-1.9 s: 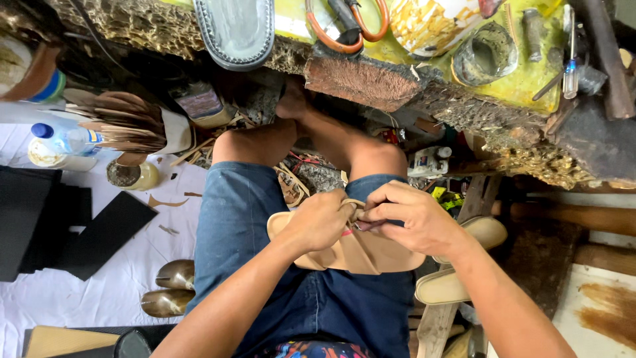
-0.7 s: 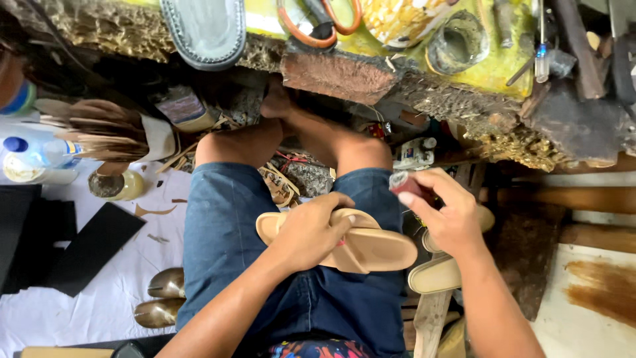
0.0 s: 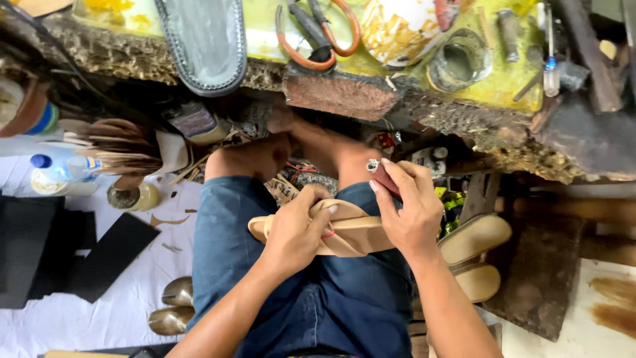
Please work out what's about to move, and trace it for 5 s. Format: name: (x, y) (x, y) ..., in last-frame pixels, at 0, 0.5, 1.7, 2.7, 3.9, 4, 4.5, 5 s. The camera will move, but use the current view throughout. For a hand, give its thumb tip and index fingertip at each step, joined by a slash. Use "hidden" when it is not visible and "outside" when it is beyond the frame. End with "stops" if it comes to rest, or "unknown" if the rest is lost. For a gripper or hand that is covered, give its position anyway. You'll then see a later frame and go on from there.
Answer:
tan leather sandal: (330, 231) (331, 235) (331, 241) (333, 238) (335, 240) stops
lighter wrapped in maroon sandpaper: (385, 177) (383, 207) (346, 246) (342, 246) (367, 248) (369, 248) (379, 247) (382, 219)
left hand: (334, 212)/(331, 202) (336, 216)/(336, 208) (329, 227)/(341, 218) (332, 228)/(345, 216) (331, 227)/(344, 215) (331, 229)/(343, 217) (331, 232)/(344, 219) (331, 235)/(345, 221)
right hand: (375, 178)/(386, 161) (375, 206)/(381, 183) (353, 246)/(350, 233) (351, 246)/(350, 234) (352, 243)/(355, 243) (367, 246)/(369, 245) (375, 250)/(369, 236) (379, 232)/(380, 228)

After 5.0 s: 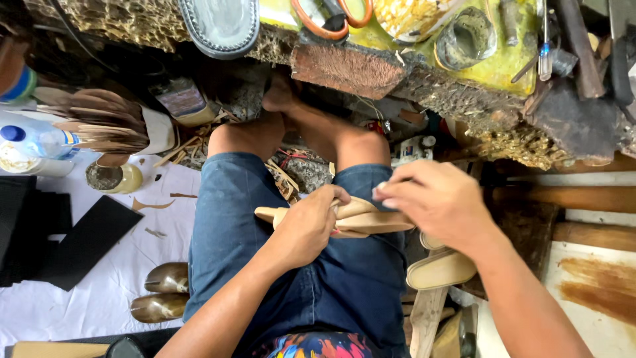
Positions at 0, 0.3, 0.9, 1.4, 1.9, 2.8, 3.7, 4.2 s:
tan leather sandal: (337, 219) (336, 219) (337, 225) (240, 194) (257, 189) (262, 200) (251, 195) (237, 195)
lighter wrapped in maroon sandpaper: (386, 193) (449, 184) (425, 195) (328, 27) outside stops
left hand: (332, 211)/(347, 197) (333, 213)/(345, 199) (354, 239)/(357, 194) (197, 179)/(211, 173) (209, 197)/(219, 189) (248, 244)/(248, 236) (242, 227)/(258, 221) (239, 229)/(256, 225)
right hand: (383, 204)/(383, 201) (444, 191)/(443, 179) (423, 204)/(429, 183) (319, 41)/outside (296, 235)/(292, 195) (307, 245)/(310, 208) (280, 213)/(284, 234) (272, 225)/(273, 227)

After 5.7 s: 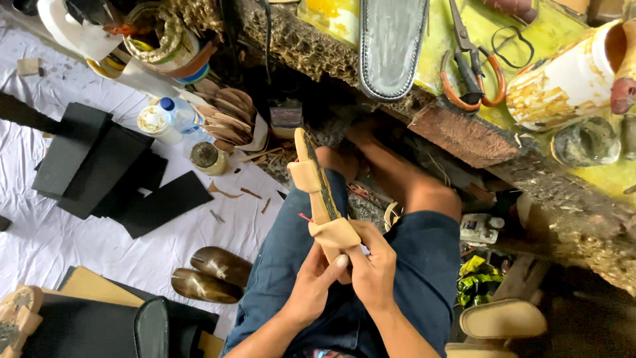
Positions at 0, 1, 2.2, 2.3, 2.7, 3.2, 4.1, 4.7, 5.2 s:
tan leather sandal: (322, 204) (327, 204) (336, 207) (338, 208) (357, 220) (368, 215) (369, 223) (386, 242) (390, 244)
left hand: (342, 256)/(341, 231) (345, 250)/(349, 227) (346, 250)/(344, 219) (351, 252)/(342, 218) (367, 267)/(329, 212) (357, 279)/(298, 208) (362, 235)/(371, 240) (368, 238)/(374, 241) (370, 244)/(371, 239)
right hand: (345, 238)/(337, 229) (352, 228)/(350, 232) (383, 219)/(379, 211) (375, 227)/(372, 218) (365, 207)/(368, 192) (454, 221)/(463, 201) (380, 251)/(388, 225) outside outside

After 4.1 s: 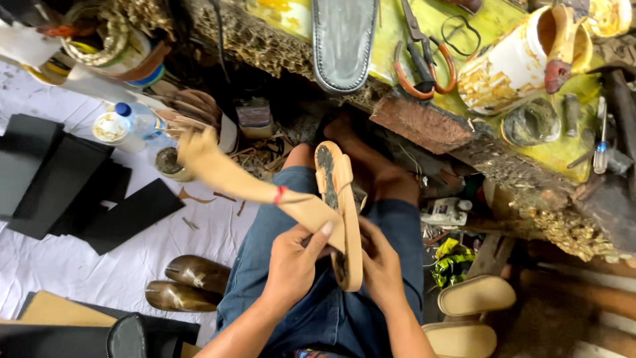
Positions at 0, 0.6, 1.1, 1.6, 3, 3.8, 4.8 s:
tan leather sandal: (339, 216) (359, 233) (363, 235) (364, 233) (371, 233) stops
lighter wrapped in maroon sandpaper: (467, 3) (467, 3) (467, 3) outside (394, 248) (400, 246) (388, 262)
left hand: (331, 227)/(341, 232) (340, 230)/(347, 233) (344, 236)/(345, 232) (347, 236)/(355, 237) (353, 241)/(361, 249) (352, 244)/(358, 252) (353, 245)/(360, 256)
right hand: (352, 243)/(359, 216) (581, 168)/(582, 158) (631, 89)/(626, 91) outside (395, 245)/(394, 237) (397, 249)/(397, 237) (392, 267)/(391, 256)

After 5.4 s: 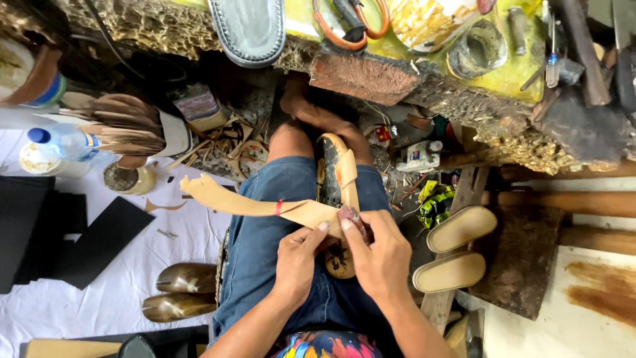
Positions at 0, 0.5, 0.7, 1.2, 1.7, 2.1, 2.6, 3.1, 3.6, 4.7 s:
tan leather sandal: (339, 205) (338, 207) (339, 204) (338, 203) (339, 204) (338, 205) (340, 206) (340, 205) (338, 205) (254, 215)
lighter wrapped in maroon sandpaper: (352, 221) (347, 216) (348, 212) (350, 213) (354, 228) (355, 223) (353, 237) (353, 237) (354, 211) (350, 170)
left hand: (327, 225)/(328, 246) (326, 227)/(329, 251) (325, 226)/(327, 251) (325, 225)/(335, 237) (327, 227)/(325, 248) (326, 229)/(326, 251) (327, 225)/(317, 252) (326, 225)/(322, 252) (326, 228)/(336, 236) (198, 240)/(201, 223)
right hand: (345, 220)/(354, 228) (344, 218)/(352, 227) (344, 217)/(352, 228) (347, 215)/(354, 223) (349, 226)/(357, 238) (351, 225)/(360, 240) (350, 234)/(358, 247) (349, 238)/(359, 249) (356, 213)/(360, 218) (351, 169)/(346, 159)

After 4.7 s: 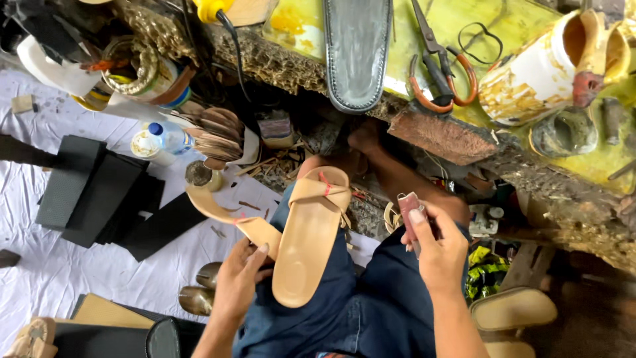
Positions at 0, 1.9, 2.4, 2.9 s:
lighter wrapped in maroon sandpaper: (411, 217) (421, 42) stops
right hand: (412, 217)/(409, 206) outside (624, 129)/outside outside

